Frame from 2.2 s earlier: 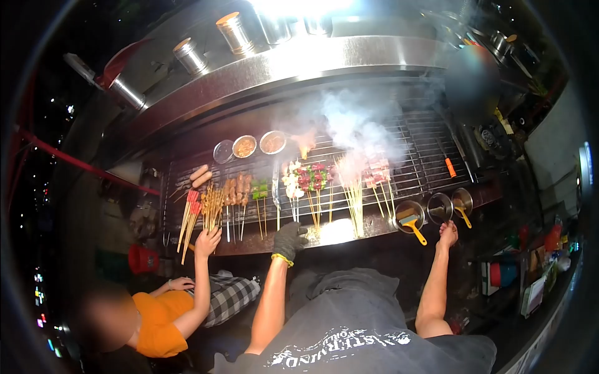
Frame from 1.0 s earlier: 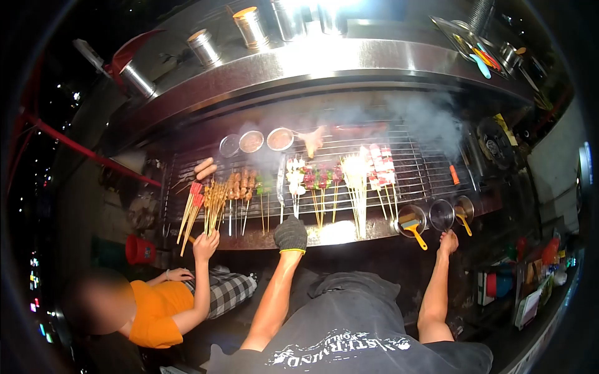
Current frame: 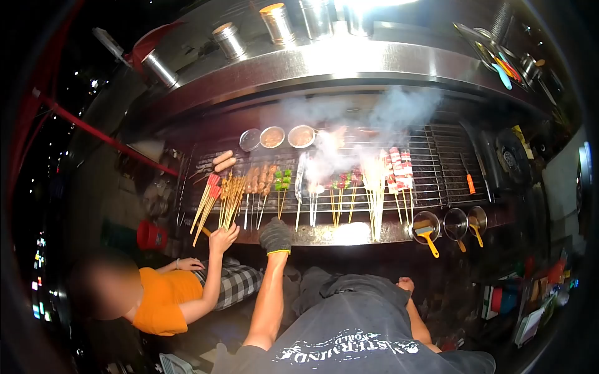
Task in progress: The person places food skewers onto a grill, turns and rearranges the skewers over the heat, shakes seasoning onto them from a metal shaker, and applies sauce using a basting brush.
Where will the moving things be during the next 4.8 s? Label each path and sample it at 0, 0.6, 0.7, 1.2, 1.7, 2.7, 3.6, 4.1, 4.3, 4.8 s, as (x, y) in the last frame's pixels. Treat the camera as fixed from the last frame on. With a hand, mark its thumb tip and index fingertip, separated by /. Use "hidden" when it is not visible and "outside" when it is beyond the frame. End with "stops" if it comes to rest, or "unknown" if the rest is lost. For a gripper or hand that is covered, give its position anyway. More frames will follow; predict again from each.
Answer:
bunch of red-tipped bamboo skewers: (209, 196) (209, 196) (209, 196) (209, 196) (209, 196) (209, 196) (206, 199) (200, 227) (206, 252) (189, 342)
left hand: (283, 223)/(279, 227) (289, 220)/(283, 224) (290, 221)/(280, 223) (260, 225)/(241, 219) (267, 221)/(260, 221) (244, 246)/(231, 244) (198, 227)/(191, 223) (211, 263)/(220, 266) (222, 289)/(224, 286) (203, 337)/(205, 328)

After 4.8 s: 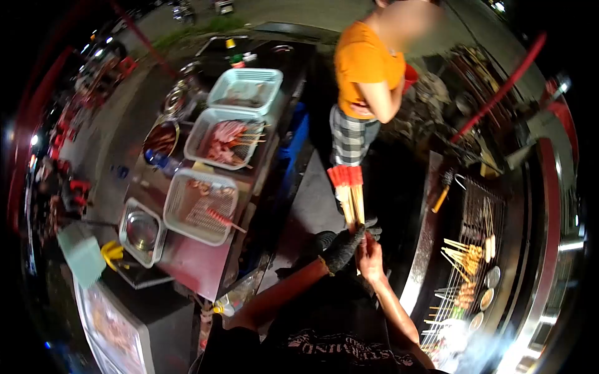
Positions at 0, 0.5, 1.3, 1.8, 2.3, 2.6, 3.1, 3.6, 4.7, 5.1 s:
bunch of red-tipped bamboo skewers: (349, 193) (312, 187) (330, 176) (203, 205) hidden hidden hidden hidden hidden hidden
left hand: (362, 230)/(369, 226) (324, 213)/(335, 213) (340, 206)/(347, 208) (321, 233)/(330, 231) (375, 234)/(374, 230) (431, 248)/(439, 231) (451, 263)/(445, 269) (451, 250)/(444, 257) (448, 239)/(445, 240) (452, 234)/(446, 235)
right hand: (362, 237)/(358, 245) (352, 255)/(345, 266) (376, 257)/(371, 256) (349, 242)/(348, 244) (406, 257)/(401, 259) (396, 292)/(391, 291) (404, 305)/(400, 304) (439, 270)/(436, 270) (451, 249)/(449, 248) (451, 262)/(445, 258)

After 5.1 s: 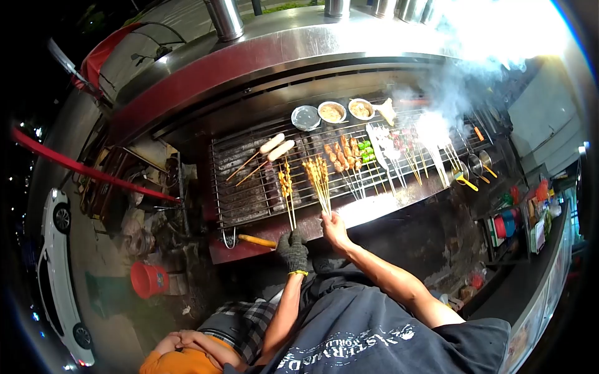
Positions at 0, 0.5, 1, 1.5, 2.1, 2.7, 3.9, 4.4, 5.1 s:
short sausage on a stick: (271, 143) (271, 143) (271, 143) (271, 143) (275, 132) stops
left hand: (295, 230)/(299, 235) (298, 227)/(305, 234) (307, 226)/(313, 230) (262, 199)/(257, 194) (239, 149)/(237, 150) (243, 141)/(243, 137) (254, 148)/(251, 148) (313, 231)/(316, 228) (304, 231)/(311, 227)
right hand: (323, 211)/(322, 220) (320, 213)/(319, 219) (322, 210)/(321, 217) (333, 214)/(329, 220) (368, 223)/(363, 227) (363, 220)/(359, 223) (356, 227)/(355, 230) (320, 213)/(319, 219) (316, 214)/(317, 221)

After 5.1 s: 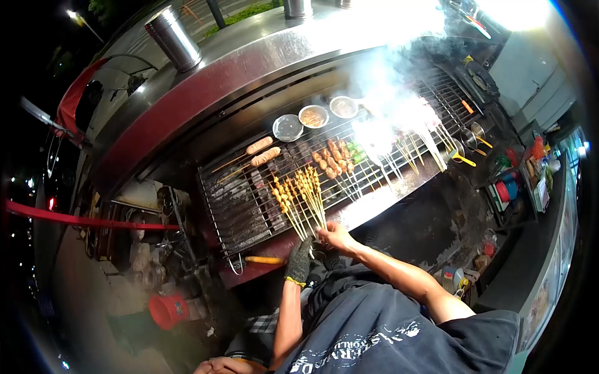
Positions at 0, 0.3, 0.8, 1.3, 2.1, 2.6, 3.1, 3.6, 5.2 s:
left hand: (308, 245)/(314, 240) (311, 239)/(317, 235) (315, 245)/(321, 246) (306, 243)/(318, 235) (330, 223)/(335, 219) (321, 248)/(326, 237) (383, 348)/(375, 339) (404, 371)/outside (442, 354)/(438, 355)
right hand: (317, 227)/(318, 233) (322, 221)/(320, 231) (329, 228)/(331, 232) (355, 221)/(360, 219) (354, 237)/(357, 235) (354, 253)/(355, 248) (384, 303)/(381, 305) (392, 336)/(387, 331) (397, 348)/(390, 343)

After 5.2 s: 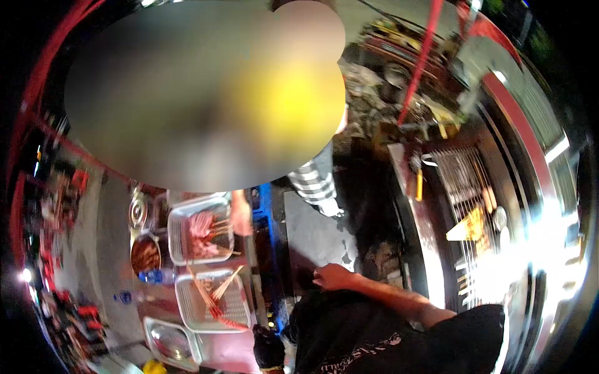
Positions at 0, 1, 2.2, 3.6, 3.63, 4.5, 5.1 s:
bunch of thin golden meat skewers: (470, 227) (470, 227) (470, 227) (470, 227) (470, 227) (468, 208) (473, 209)
long spiral-cut red sausage skewer: (231, 323) (482, 228) (442, 191) hidden hidden hidden hidden
left hand: (263, 333)/(265, 329) (439, 267)/(434, 270) (411, 239)/(410, 241) (366, 280)/(355, 270) (375, 280)/(365, 270) (456, 222)/(455, 228) (462, 221)/(458, 228)
right hand: (314, 282)/(318, 276) (455, 266)/(452, 263) (438, 257)/(435, 256) (422, 303)/(418, 299) (424, 304)/(421, 300) (458, 262)/(455, 265) (461, 256)/(455, 255)

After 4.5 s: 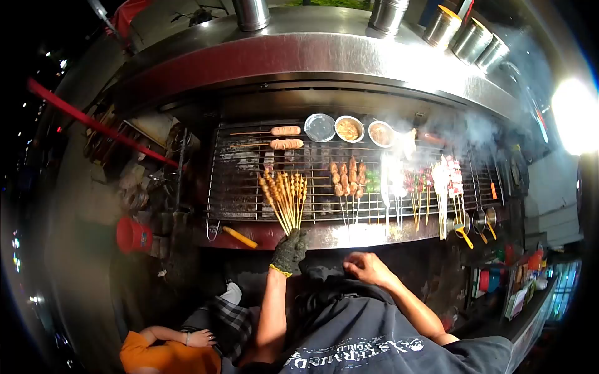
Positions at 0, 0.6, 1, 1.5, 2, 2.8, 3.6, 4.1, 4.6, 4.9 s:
brown meat chunks on metal skewers: (348, 180) (346, 179) (324, 179) stops
green pepper skewers: (372, 180) (372, 180) (372, 180) (372, 180) (372, 180) (352, 181) stops
whole silver fish skewer: (385, 182) (385, 182) (385, 182) (385, 182) (385, 182) (385, 182) (386, 185) (375, 189) (365, 180) (363, 180)
left hand: (296, 231)/(303, 235) (298, 234)/(304, 241) (302, 233)/(308, 238) (287, 228)/(300, 234) (294, 238)/(305, 246) (288, 239)/(302, 246) (285, 243)/(298, 251) (286, 247)/(301, 253) stops
right hand: (348, 263)/(350, 260) (342, 230)/(338, 238) (323, 232)/(321, 240) (370, 240)/(382, 243) (372, 230)/(368, 237) (353, 228)/(346, 231) (388, 227)/(382, 231) (369, 233)/(373, 232) (361, 232)/(365, 231) (376, 236)/(383, 233)

